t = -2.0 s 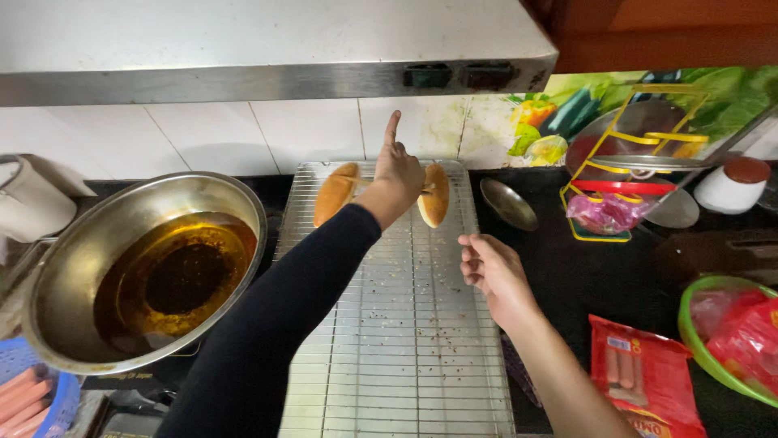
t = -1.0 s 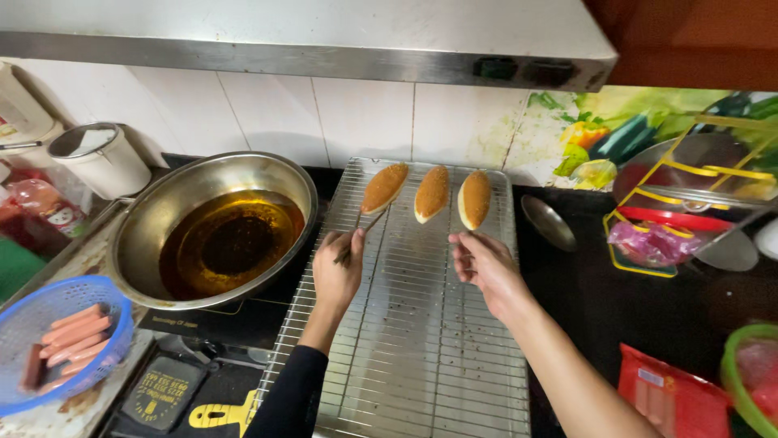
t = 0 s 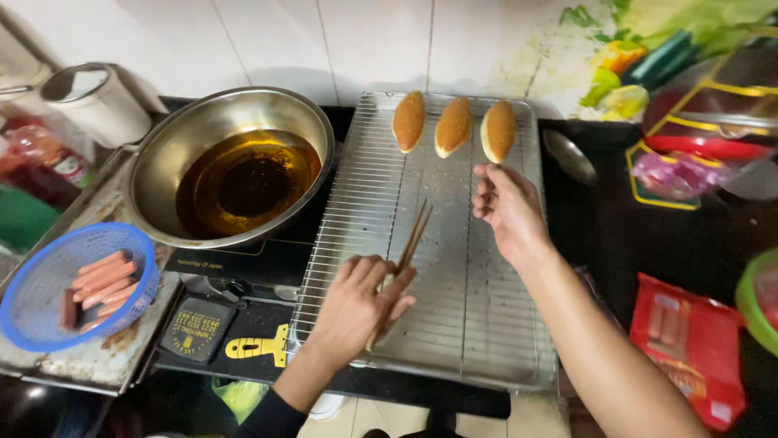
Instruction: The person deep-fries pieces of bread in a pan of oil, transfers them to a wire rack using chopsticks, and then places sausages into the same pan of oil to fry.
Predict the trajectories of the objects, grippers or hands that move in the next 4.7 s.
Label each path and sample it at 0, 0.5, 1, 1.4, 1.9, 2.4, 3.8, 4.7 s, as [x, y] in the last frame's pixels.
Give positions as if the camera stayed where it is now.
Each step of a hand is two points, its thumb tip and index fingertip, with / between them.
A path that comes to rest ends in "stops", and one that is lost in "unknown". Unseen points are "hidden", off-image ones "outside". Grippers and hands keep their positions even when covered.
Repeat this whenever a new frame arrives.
wooden chopsticks: [401, 270] [412, 321] [425, 310] stops
dark knitted cloth: [590, 290] [590, 290] [590, 290] [590, 290] [559, 282] [740, 342] outside [174, 304]
left hand: [415, 296]/[409, 265] [425, 387]/[419, 319] [352, 331]/[429, 295] [660, 390]/[650, 356] [569, 306]/[552, 301] outside outside [63, 285]/[68, 275]
right hand: [490, 168]/[481, 173] [521, 264]/[512, 264] [616, 317]/[606, 314] [735, 338]/[716, 332] outside/[767, 380] [700, 354]/[671, 335] [179, 432]/[212, 417] [161, 259]/[152, 282]

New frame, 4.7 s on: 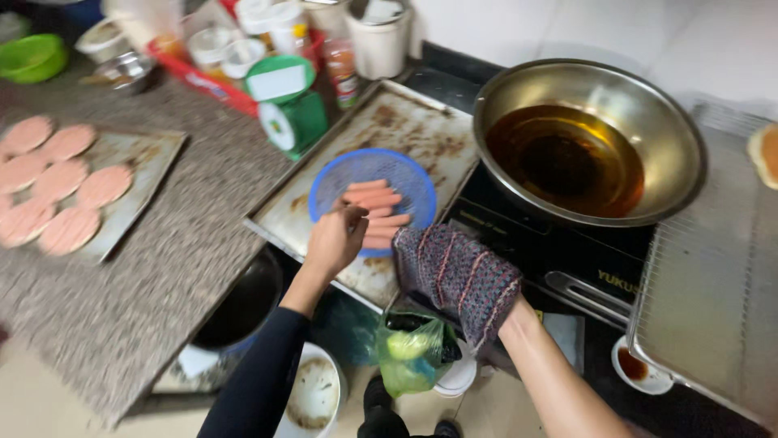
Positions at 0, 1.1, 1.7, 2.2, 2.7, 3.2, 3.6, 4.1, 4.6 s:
dark knitted cloth: [456, 277] [505, 296] [559, 324] [533, 340] [535, 326] [539, 325] [526, 319] [482, 282] [470, 284]
pink sausage: hidden [488, 280] [539, 291] [538, 297] [538, 284] [520, 195] [517, 198] [540, 184] [540, 184]
left hand: [364, 221]/[365, 212] [492, 278]/[465, 268] [530, 308]/[514, 269] [514, 285]/[486, 299] [540, 278]/[547, 267] [534, 190]/[525, 174] [524, 180]/[520, 170] [366, 215]/[360, 213] [391, 220]/[374, 209]
right hand: [472, 235]/[453, 252] [512, 253]/[495, 270] [545, 280]/[534, 288] [542, 283]/[524, 295] [540, 272]/[520, 285] [547, 273]/[523, 286] [539, 270]/[510, 277] [512, 243]/[477, 246] [507, 251]/[466, 246]

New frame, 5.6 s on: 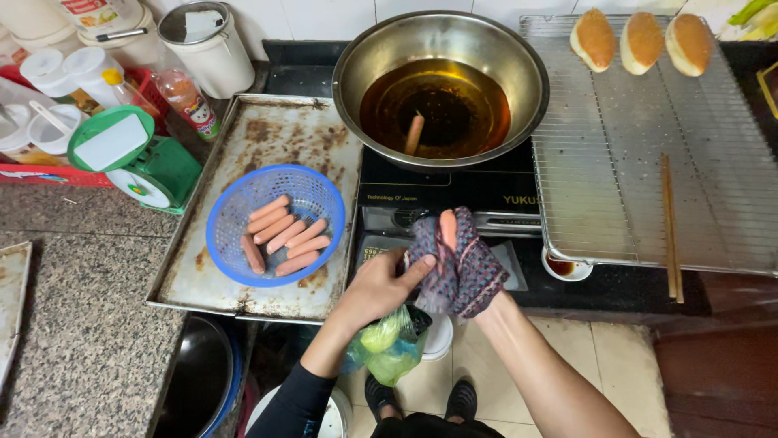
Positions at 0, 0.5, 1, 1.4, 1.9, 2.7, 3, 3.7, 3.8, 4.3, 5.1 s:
dark knitted cloth: [457, 264] [459, 263] [462, 263] [466, 269] [486, 278] [421, 257] [389, 258] [417, 268] [418, 273] [472, 254] [482, 257]
pink sausage: [447, 231] [456, 239] [441, 243] [457, 232] [428, 151] [432, 140] stops
pink sausage: [253, 254] [253, 254] [253, 254] [253, 254] [253, 254] [253, 254] [284, 254] [376, 252] hidden hidden hidden
left hand: [425, 265]/[408, 271] [414, 233]/[405, 254] [398, 209]/[396, 205] [446, 222]/[447, 221] [433, 156]/[422, 130] [266, 219]/[256, 214] [282, 251]/[271, 237] [376, 238]/[367, 235] [394, 240]/[370, 217] [439, 264]/[435, 256] [413, 239]/[408, 238]
right hand: [445, 219]/[420, 223] [453, 217]/[433, 220] [448, 221]/[433, 225] [449, 219]/[432, 229] [486, 233]/[456, 243] [417, 212]/[379, 222] [389, 211]/[351, 226] [404, 215]/[383, 229] [408, 231]/[396, 243] [467, 223]/[446, 240] [462, 213]/[443, 225]

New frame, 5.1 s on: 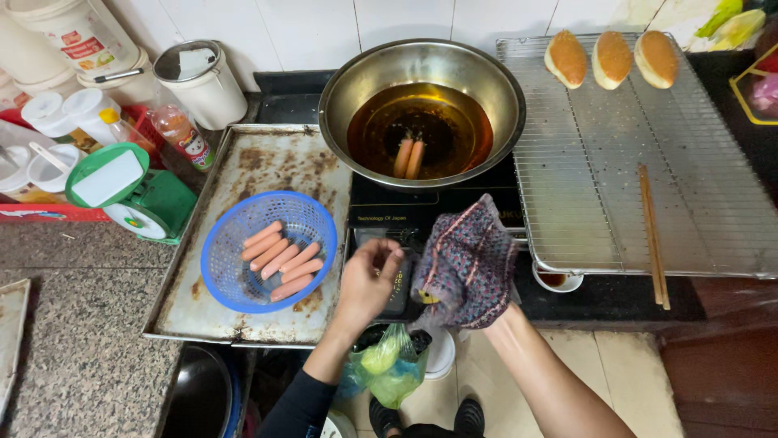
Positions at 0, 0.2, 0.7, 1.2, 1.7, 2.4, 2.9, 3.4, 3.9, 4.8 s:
dark knitted cloth: [467, 268] [458, 274] [468, 283] [497, 272] [471, 269] [408, 284] [394, 286] [449, 294] [469, 290] [471, 290]
pink sausage: hidden [457, 250] [453, 257] [433, 163] stops
pink sausage: [292, 287] [292, 287] [292, 287] hidden hidden [307, 286] [316, 250] [436, 263] [461, 275] [441, 265]
left hand: [400, 255]/[396, 254] [397, 232]/[394, 233] [450, 255]/[448, 246] [432, 165]/[421, 143] [412, 128]/[383, 114] [302, 281]/[301, 257] [324, 263]/[300, 262] [401, 271]/[389, 251] [423, 267]/[424, 273] [411, 245]/[406, 240]
right hand: [445, 227]/[427, 239] [452, 227]/[425, 247] [441, 232]/[427, 257] [484, 216]/[457, 250] [453, 230]/[425, 243] [404, 234]/[374, 249] [396, 235]/[357, 258] [437, 248]/[431, 261] [457, 244]/[446, 267] [427, 249]/[420, 270]

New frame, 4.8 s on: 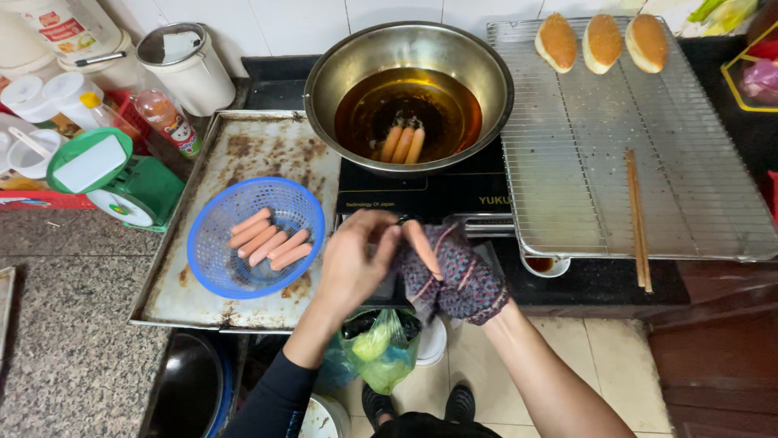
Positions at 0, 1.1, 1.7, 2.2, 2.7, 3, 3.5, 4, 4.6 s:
dark knitted cloth: [452, 275] [481, 269] [416, 259] [397, 274] [401, 277] [436, 283] [455, 277] [453, 279] [444, 280]
pink sausage: [422, 249] [427, 157] [435, 150] stops
pink sausage: [291, 255] [291, 255] [291, 255] [307, 262] [379, 273] [427, 253] [448, 248] [418, 266] [381, 227]
left hand: [391, 229]/[387, 225] [427, 153]/[421, 142] [281, 218]/[274, 217] [313, 256]/[305, 246] [378, 261]/[363, 257] [393, 256]/[380, 239] [405, 256]/[395, 276] [414, 263]/[410, 238] [378, 231]/[365, 215]
right hand: [408, 234]/[402, 255] [463, 221]/[445, 242] [395, 219]/[372, 236] [391, 229]/[360, 247] [398, 223]/[385, 249] [429, 231]/[413, 249] [448, 232]/[449, 252] [408, 257]/[416, 266] [404, 261]/[394, 255]

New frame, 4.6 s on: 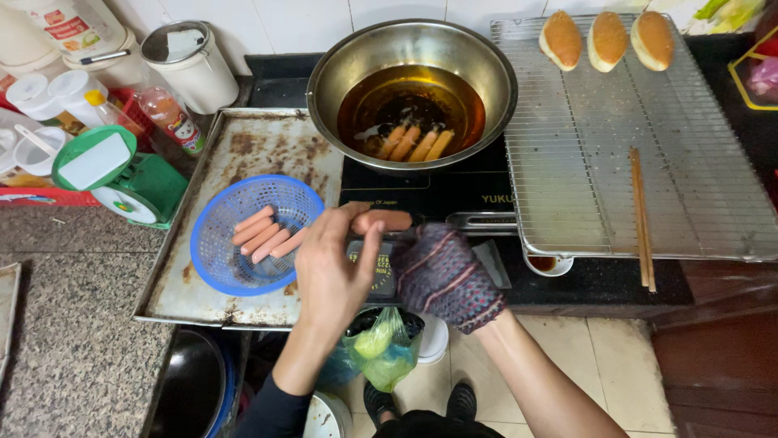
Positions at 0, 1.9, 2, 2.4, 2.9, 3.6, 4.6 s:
dark knitted cloth: [445, 276] [457, 256] [453, 261] [441, 263] [391, 259] [395, 281] [511, 308]
pink sausage: [382, 221] [362, 117] [355, 133] [354, 157] [386, 132] stops
pink sausage: [271, 246] [271, 246] [271, 246] [271, 246] [271, 246] [305, 232] [508, 264]
left hand: [378, 226]/[365, 210] [363, 112]/[350, 104] [365, 132]/[345, 112] [350, 147]/[348, 128] [264, 183]/[253, 187] [309, 239]/[295, 246] [481, 301]/[468, 284]
right hand: [405, 257]/[395, 251] [443, 214]/[418, 227] [416, 257]/[412, 233] [455, 209]/[408, 215] [419, 213]/[367, 223] [414, 242]/[379, 243] [494, 255]/[474, 257]

